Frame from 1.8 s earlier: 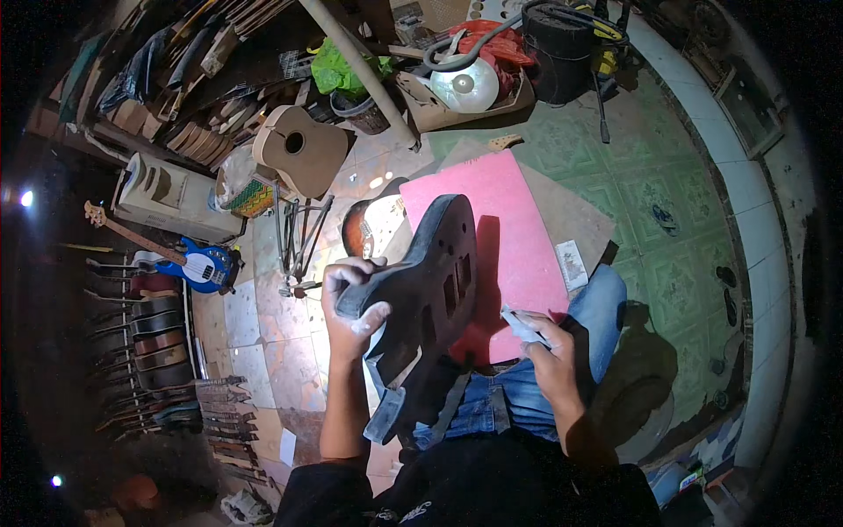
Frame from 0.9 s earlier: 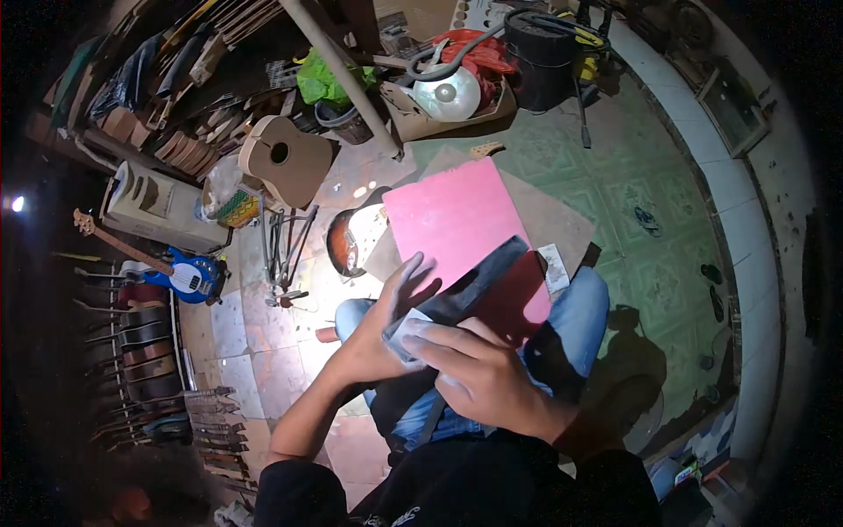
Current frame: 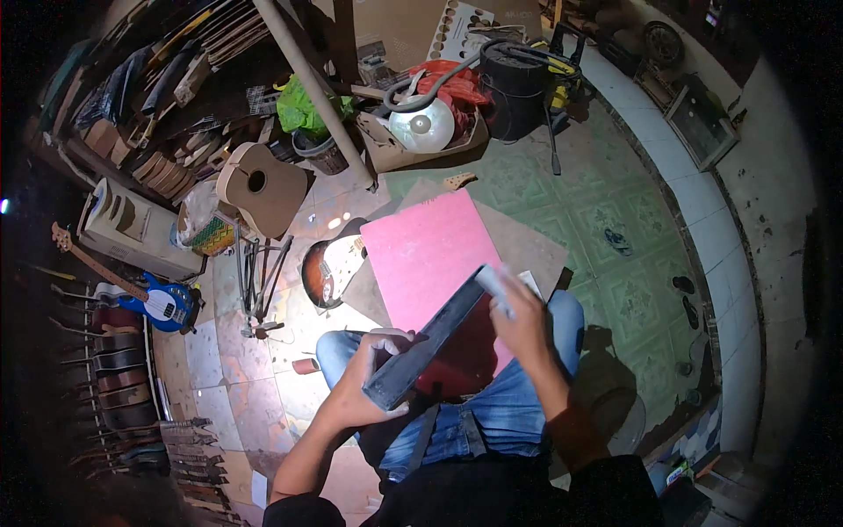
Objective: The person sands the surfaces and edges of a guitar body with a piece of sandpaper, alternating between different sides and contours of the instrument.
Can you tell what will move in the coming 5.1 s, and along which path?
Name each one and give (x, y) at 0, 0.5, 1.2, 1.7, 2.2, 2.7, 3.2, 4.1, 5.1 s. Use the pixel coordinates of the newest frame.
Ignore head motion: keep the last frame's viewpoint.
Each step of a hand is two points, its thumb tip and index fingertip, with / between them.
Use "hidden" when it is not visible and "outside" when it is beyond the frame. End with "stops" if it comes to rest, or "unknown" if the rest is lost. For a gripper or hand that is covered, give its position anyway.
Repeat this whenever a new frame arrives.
dark gray electric guitar body: (435, 340) (435, 339) (434, 339) (434, 340) (431, 334) (423, 335) (415, 331) (441, 329) (427, 351)
folded pale sandpaper piece: (490, 282) (474, 289) (478, 281) (485, 275) (490, 269) (494, 281) (459, 280) (409, 345) (443, 321)
left hand: (414, 404)/(397, 350) (414, 405)/(400, 350) (408, 404)/(393, 351) (409, 398)/(395, 345) (401, 395)/(386, 340) (378, 388)/(361, 342) (385, 373)/(367, 325) (426, 380)/(397, 312) (425, 390)/(404, 326)
right hand: (502, 302)/(495, 275) (494, 311)/(470, 286) (490, 304)/(467, 281) (493, 295)/(481, 269) (503, 288)/(488, 261) (488, 301)/(486, 291) (478, 313)/(454, 280) (452, 382)/(410, 361) (474, 347)/(440, 334)

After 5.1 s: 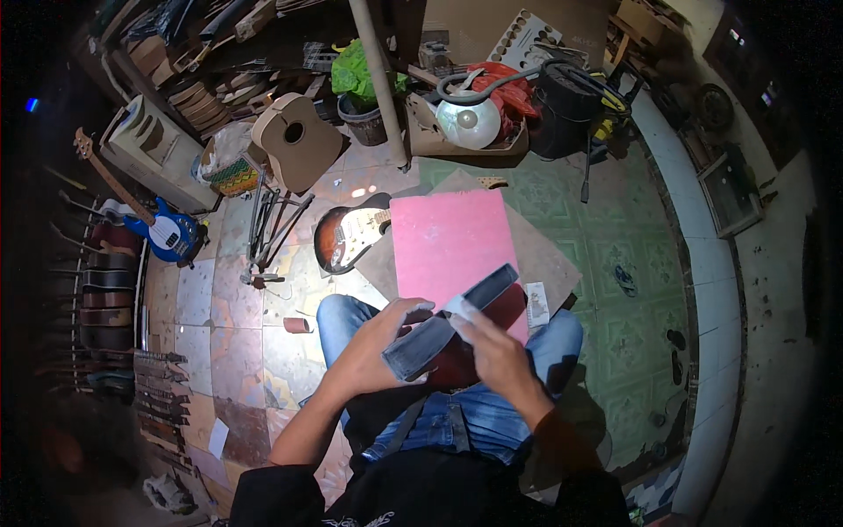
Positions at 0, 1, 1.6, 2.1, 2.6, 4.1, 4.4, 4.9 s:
dark gray electric guitar body: (444, 329) (443, 325) (438, 322) (415, 297) (388, 298) (443, 272) stops
folded pale sandpaper piece: (460, 307) (501, 275) (458, 297) (493, 304) (379, 367) (520, 311) (486, 313) (468, 321)
left hand: (432, 368)/(428, 300) (416, 369)/(421, 319) (408, 370)/(416, 317) (385, 273)/(378, 254) (336, 246)/(350, 256) (390, 265)/(403, 272) (398, 267)/(398, 293) (412, 291)/(400, 289)
right hand: (483, 339)/(455, 319) (508, 308)/(494, 279) (484, 319)/(461, 295) (490, 319)/(495, 294) (407, 396)/(379, 380) (523, 321)/(522, 313) (494, 320)/(499, 311) (474, 329)/(478, 318)

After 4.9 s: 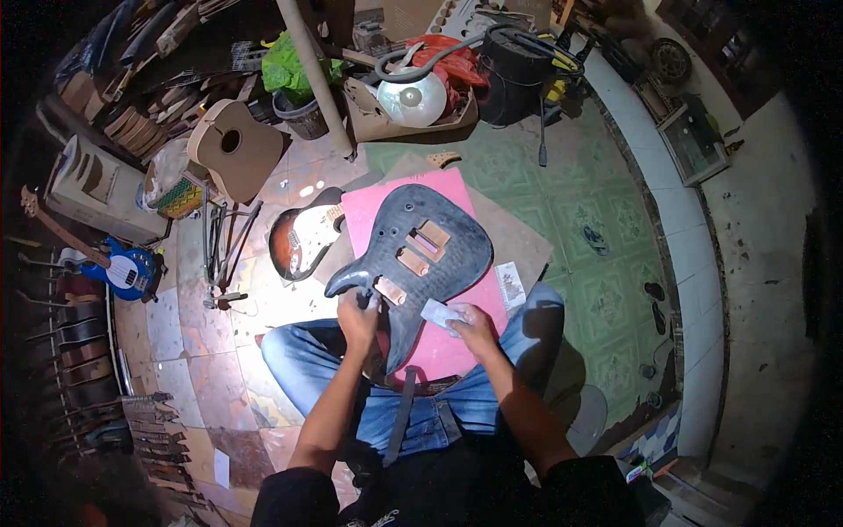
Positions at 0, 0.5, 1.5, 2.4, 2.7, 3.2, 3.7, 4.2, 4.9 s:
folded pale sandpaper piece: (440, 314) (436, 314) (465, 267) (461, 269) (463, 266) (490, 268) (436, 315) (382, 296) (375, 275)
left hand: (376, 294)/(363, 293) (404, 325)/(394, 309) (390, 299)/(385, 295) (376, 297)/(372, 295) (382, 295)/(379, 292) (389, 294)/(384, 289) (416, 317)/(414, 308) (365, 291)/(359, 281) (343, 282)/(342, 280)
right hand: (448, 321)/(450, 309) (433, 332)/(427, 317) (466, 292)/(452, 271) (472, 289)/(462, 270) (478, 284)/(468, 261) (500, 288)/(503, 266) (444, 329)/(435, 312) (391, 311)/(384, 303) (389, 289)/(374, 270)

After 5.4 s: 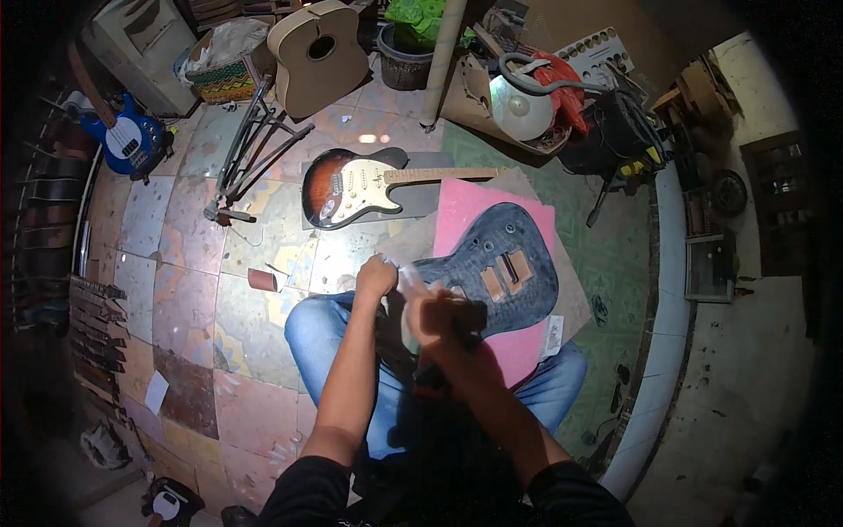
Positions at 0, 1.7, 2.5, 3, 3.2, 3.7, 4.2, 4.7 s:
folded pale sandpaper piece: (410, 279) (448, 265) (413, 275) (426, 271) (403, 278) (398, 278) (423, 274) (463, 252)
left hand: (387, 265)/(386, 266) (388, 266)/(379, 258) (377, 267)/(360, 253) (374, 263)/(362, 254) (377, 262)/(364, 253) (376, 262)/(368, 253) stops
right hand: (420, 300)/(415, 280) (434, 289)/(438, 262) (416, 303)/(414, 273) (428, 292)/(424, 264) (406, 305)/(398, 277) (401, 303)/(391, 280) (425, 297)/(421, 275) (466, 276)/(454, 253)

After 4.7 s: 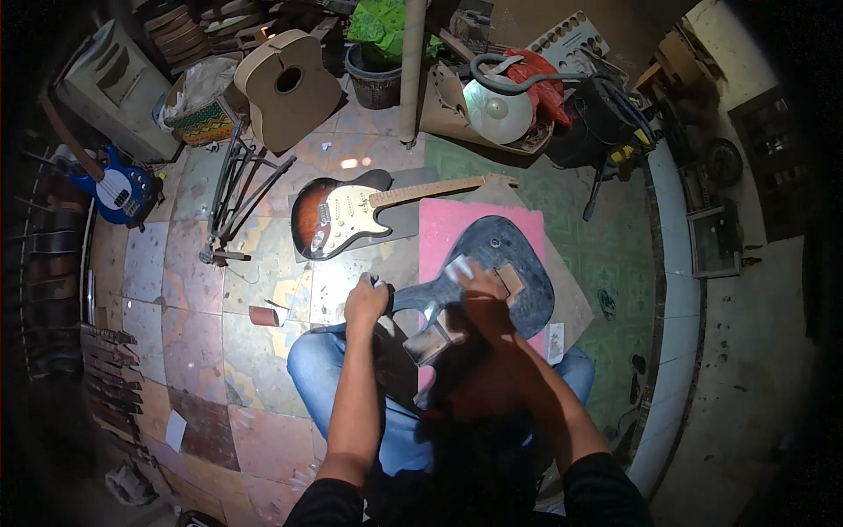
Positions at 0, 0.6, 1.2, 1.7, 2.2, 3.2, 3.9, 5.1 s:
folded pale sandpaper piece: (458, 270) (470, 248) (455, 264) (474, 239) (488, 226) (476, 237) (479, 243) (508, 237)
left hand: (381, 283)/(370, 281) (418, 301)/(402, 279) (419, 300)/(397, 280) (421, 299)/(398, 279) (421, 299)/(399, 278) (418, 299)/(396, 279) (418, 297)/(395, 279) (428, 298)/(407, 279)
right hand: (464, 294)/(449, 272) (481, 272)/(464, 250) (471, 282)/(451, 263) (485, 262)/(468, 239) (494, 248)/(486, 225) (482, 254)/(474, 234) (486, 260)/(478, 241) (508, 255)/(504, 237)

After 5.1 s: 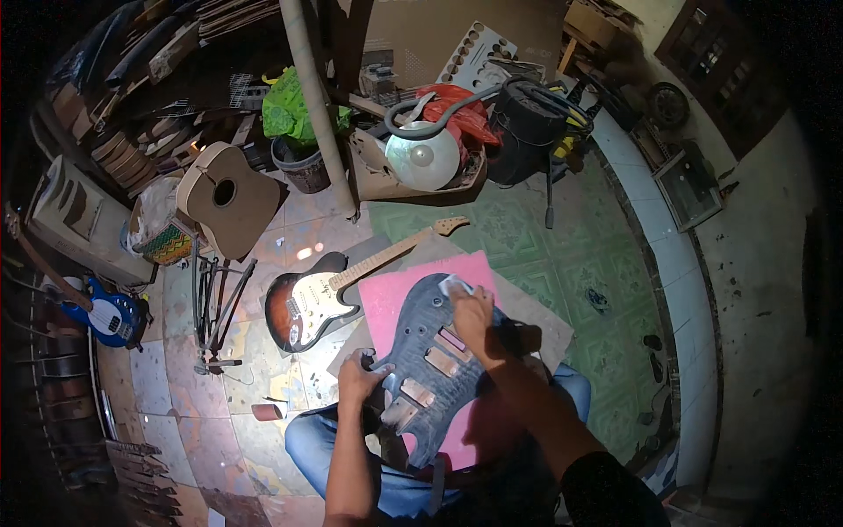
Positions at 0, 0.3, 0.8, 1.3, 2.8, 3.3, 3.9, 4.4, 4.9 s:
folded pale sandpaper piece: (454, 287) (477, 306) (484, 333) (496, 353) (458, 401) (476, 383) (463, 395) (471, 394) (482, 382)
left hand: (393, 369)/(370, 356) (401, 368)/(371, 361) (398, 366)/(367, 360) (398, 369)/(366, 358) (416, 407)/(374, 345) (414, 407)/(371, 345) unknown
right hand: (459, 305)/(451, 288) (480, 328)/(472, 308) (492, 352)/(481, 332) (501, 371)/(489, 355) (468, 415)/(458, 400) (481, 404)/(473, 388) (472, 408)/(469, 402) (478, 408)/(470, 395) (483, 399)/(479, 388)

